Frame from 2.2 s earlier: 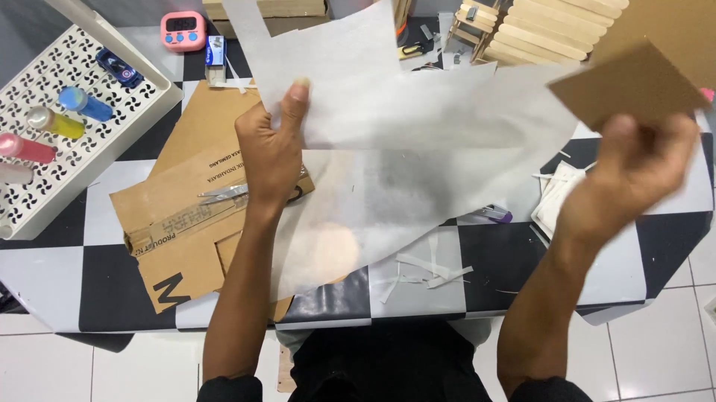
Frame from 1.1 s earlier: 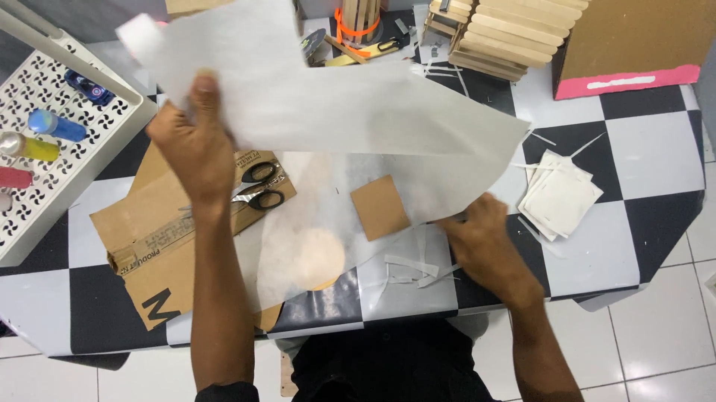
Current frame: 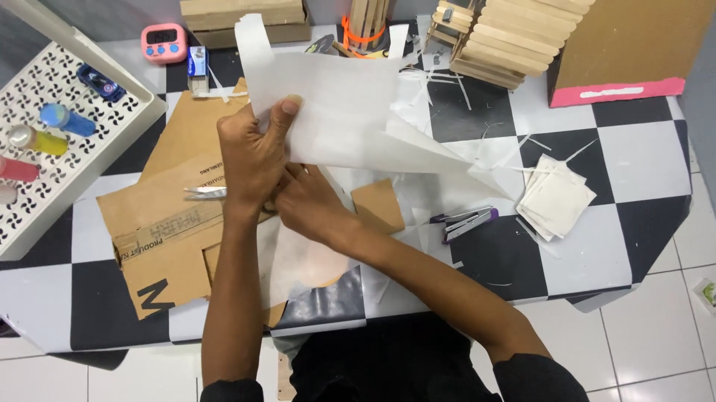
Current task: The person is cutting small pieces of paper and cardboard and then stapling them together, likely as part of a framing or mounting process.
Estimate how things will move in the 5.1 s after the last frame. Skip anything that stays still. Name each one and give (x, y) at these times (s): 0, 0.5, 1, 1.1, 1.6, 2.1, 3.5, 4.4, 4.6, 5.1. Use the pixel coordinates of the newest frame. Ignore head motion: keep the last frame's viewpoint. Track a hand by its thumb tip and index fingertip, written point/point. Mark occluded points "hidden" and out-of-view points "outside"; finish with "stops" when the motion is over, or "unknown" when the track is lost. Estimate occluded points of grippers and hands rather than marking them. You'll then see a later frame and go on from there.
large white paper sheet: (352, 117) (347, 117) (371, 151) (381, 156) (392, 172) (396, 174) (407, 206) (384, 121) (388, 121) (404, 126)
black-handled scissors: (241, 195) (308, 227) (515, 170) (501, 168) (479, 168) (486, 164) (429, 149) hidden hidden (483, 201)
left hand: (292, 97)/(284, 135) (282, 99)/(285, 132) (291, 125)/(298, 129) (303, 135)/(307, 137) (318, 146)/(321, 146) (323, 150)/(323, 149) (356, 175)/(332, 190) (282, 103)/(260, 147) (288, 101)/(301, 116) (316, 110)/(323, 120)
right hand: (282, 198)/(280, 198) (344, 249)/(325, 232) (520, 205)/(499, 154) (506, 207)/(487, 158) (495, 213)/(472, 162) (499, 204)/(484, 161) (435, 190)/(419, 147) (506, 181)/(501, 172) (505, 185)/(507, 173) (369, 218)/(360, 180)

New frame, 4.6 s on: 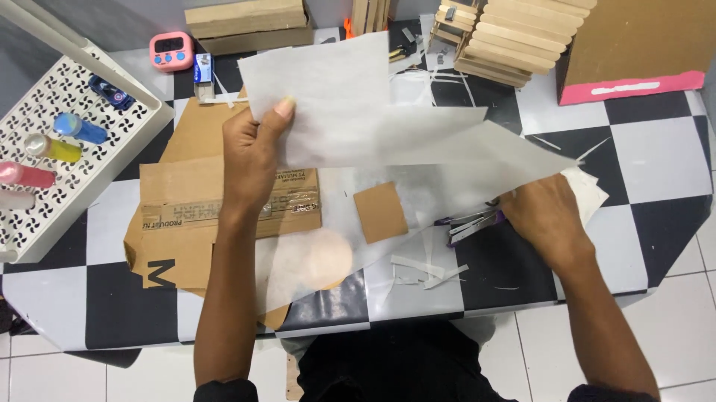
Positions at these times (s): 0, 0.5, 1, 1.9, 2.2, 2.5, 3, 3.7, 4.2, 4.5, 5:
large white paper sheet: (386, 123) (401, 128) (364, 106) (412, 169) (415, 173) (418, 174) (421, 173) (426, 172) stops
small brown cardboard square: (380, 212) (370, 218) (362, 160) (369, 142) (370, 146) (371, 147) (375, 147) (377, 142) stops
left hand: (285, 106)/(299, 120) (313, 114)/(320, 123) (336, 132)/(353, 132) (366, 153)/(366, 154) (368, 157)/(367, 160) (370, 156)/(368, 163) (373, 160)/(363, 169) (373, 177)/(373, 150) (372, 170)/(360, 164) (373, 167)/(359, 167) (371, 167)/(355, 170)
right hand: (509, 185)/(511, 173) (371, 220)/(362, 181) (384, 151)/(376, 137) (380, 117)/(384, 105) (380, 117)/(388, 110) (379, 116)/(389, 111) (381, 128)/(390, 113) (387, 124)/(398, 108) (388, 122)/(398, 106) (388, 122)/(397, 105) (391, 128)/(398, 110)

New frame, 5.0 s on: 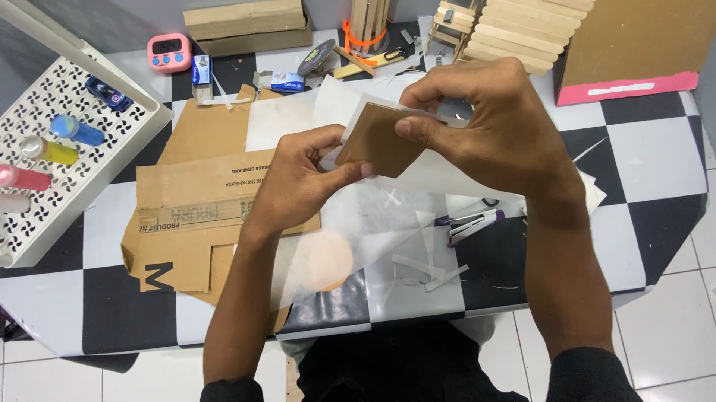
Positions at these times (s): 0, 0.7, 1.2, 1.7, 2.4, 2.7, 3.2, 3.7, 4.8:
large white paper sheet: (431, 173) (445, 166) (391, 96) (393, 143) (396, 169) (386, 160) (393, 162) (396, 162) (384, 167)
small brown cardboard square: (383, 138) (394, 132) (393, 131) (310, 188) (338, 219) (330, 229) (344, 216) (346, 221) (319, 226)
left hand: (373, 167)/(357, 171) (384, 149)/(365, 155) (378, 144)/(371, 143) (288, 183)/(311, 174) (325, 220)/(321, 234) (317, 223)/(313, 239) (334, 216)/(338, 224) (332, 221)/(338, 227) (310, 211)/(274, 239)
right hand: (394, 128)/(401, 110) (401, 117)/(414, 105) (417, 121)/(420, 125) (380, 191)/(381, 205) (338, 269)/(340, 262) (368, 222)/(368, 208) (344, 248)/(330, 230) (348, 253)/(344, 234) (526, 180)/(522, 176)

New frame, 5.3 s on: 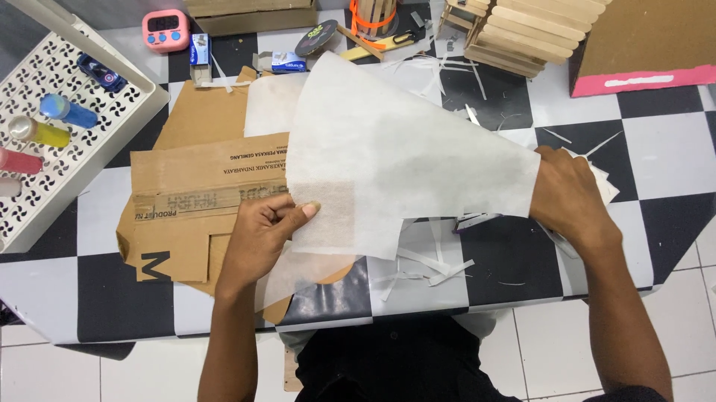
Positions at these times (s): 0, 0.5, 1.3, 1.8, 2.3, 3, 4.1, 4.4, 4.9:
large white paper sheet: (392, 156) (395, 158) (398, 159) (404, 166) (408, 163) (410, 154) (412, 154) stops
small brown cardboard square: (324, 216) (325, 221) (336, 216) (351, 224) (357, 223) (360, 212) (365, 213) stops
black-handled scissors: (474, 117) (547, 173) (517, 248) (414, 337) (408, 298) (411, 282) (411, 275) (412, 275) (414, 261)
left hand: (315, 206)/(273, 232) (316, 211)/(278, 239) (319, 209)/(317, 227) (336, 212)/(301, 251) (346, 212)/(319, 246) (350, 206)/(320, 241) (354, 206)/(317, 240) (354, 209)/(325, 241) (356, 205)/(319, 237)
right hand: (530, 182)/(534, 182) (535, 188)/(524, 169) (527, 319)/(486, 235) (396, 369)/(385, 311) (386, 321)/(384, 280) (387, 308)/(388, 272) (384, 306)/(391, 269) (386, 301)/(390, 267) (390, 293)/(390, 257)

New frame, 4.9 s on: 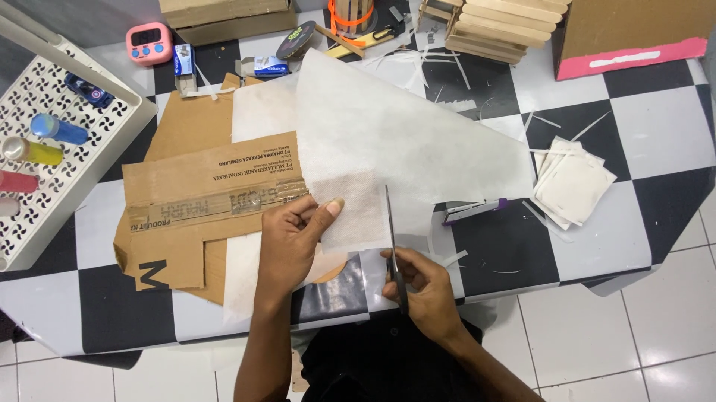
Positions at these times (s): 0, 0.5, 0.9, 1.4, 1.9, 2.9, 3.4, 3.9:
large white paper sheet: (394, 147) (397, 143) (399, 143) (394, 142) (390, 145) (344, 145) stops
small brown cardboard square: (348, 211) (347, 201) (350, 203) (348, 200) (343, 204) (312, 233) (317, 229) (318, 236)
black-handled scissors: (395, 255) (391, 235) (393, 225) (389, 222) (391, 236) (415, 205) (409, 191) (408, 199)
left hand: (338, 203)/(303, 236) (331, 199)/(332, 210) (335, 200)/(334, 218) (335, 199)/(332, 220) (327, 202)/(328, 217) (295, 224)/(303, 227) (291, 227)/(296, 235) (292, 231)/(300, 232)
right hand: (379, 288)/(380, 253) (373, 275)/(380, 237) (375, 262)/(382, 224) (372, 260)/(378, 224) (380, 265)/(376, 237) (440, 240)/(402, 213) (433, 226)/(398, 195) (436, 237)/(398, 206)

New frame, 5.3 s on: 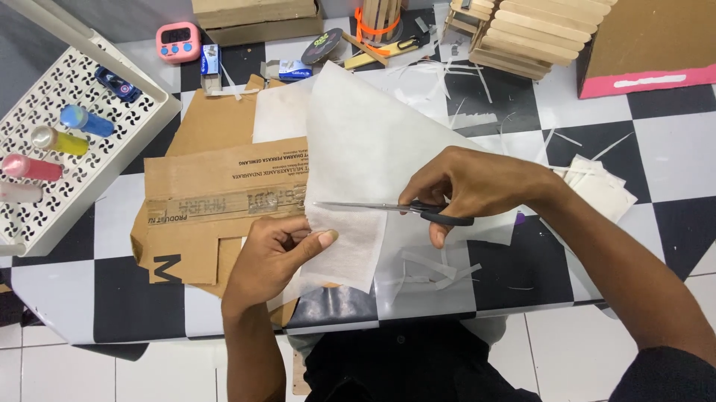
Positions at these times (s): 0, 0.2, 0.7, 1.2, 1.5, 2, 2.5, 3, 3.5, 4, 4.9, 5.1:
large white paper sheet: (380, 156) (380, 154) (381, 153) (408, 134) stops
small brown cardboard square: (343, 245) (341, 240) (343, 243) (306, 207) (321, 193) (339, 197) (368, 183) (373, 181) (374, 182) (372, 186) (383, 190) (368, 177)
black-handled scissors: (403, 208) (400, 204) (395, 203) (397, 139) (391, 161) (352, 140) stops
small translucent white paper square: hidden hidden hidden (306, 204) (320, 191) (338, 196) (366, 182) (372, 180) (373, 180) (371, 185) (382, 189) (367, 176)
left hand: (322, 236)/(327, 245) (324, 232)/(323, 247) (334, 233)/(334, 247) (294, 209)/(296, 216) (306, 193)/(308, 210) (324, 202)/(328, 214) (359, 211)/(356, 196) (361, 210)/(359, 195) (362, 209)/(360, 195) (367, 218)/(365, 210) (374, 222)/(374, 216) (363, 213)/(362, 208)
right hand: (430, 246)/(398, 210) (427, 245)/(395, 209) (417, 241)/(389, 207) (426, 165)/(408, 141) (426, 178)/(415, 171) (373, 207)/(366, 189) (388, 195)/(386, 187) (395, 194)/(394, 186) (395, 192)/(394, 187) (397, 197)/(397, 192) (439, 213)/(435, 191) (485, 229)/(482, 214)

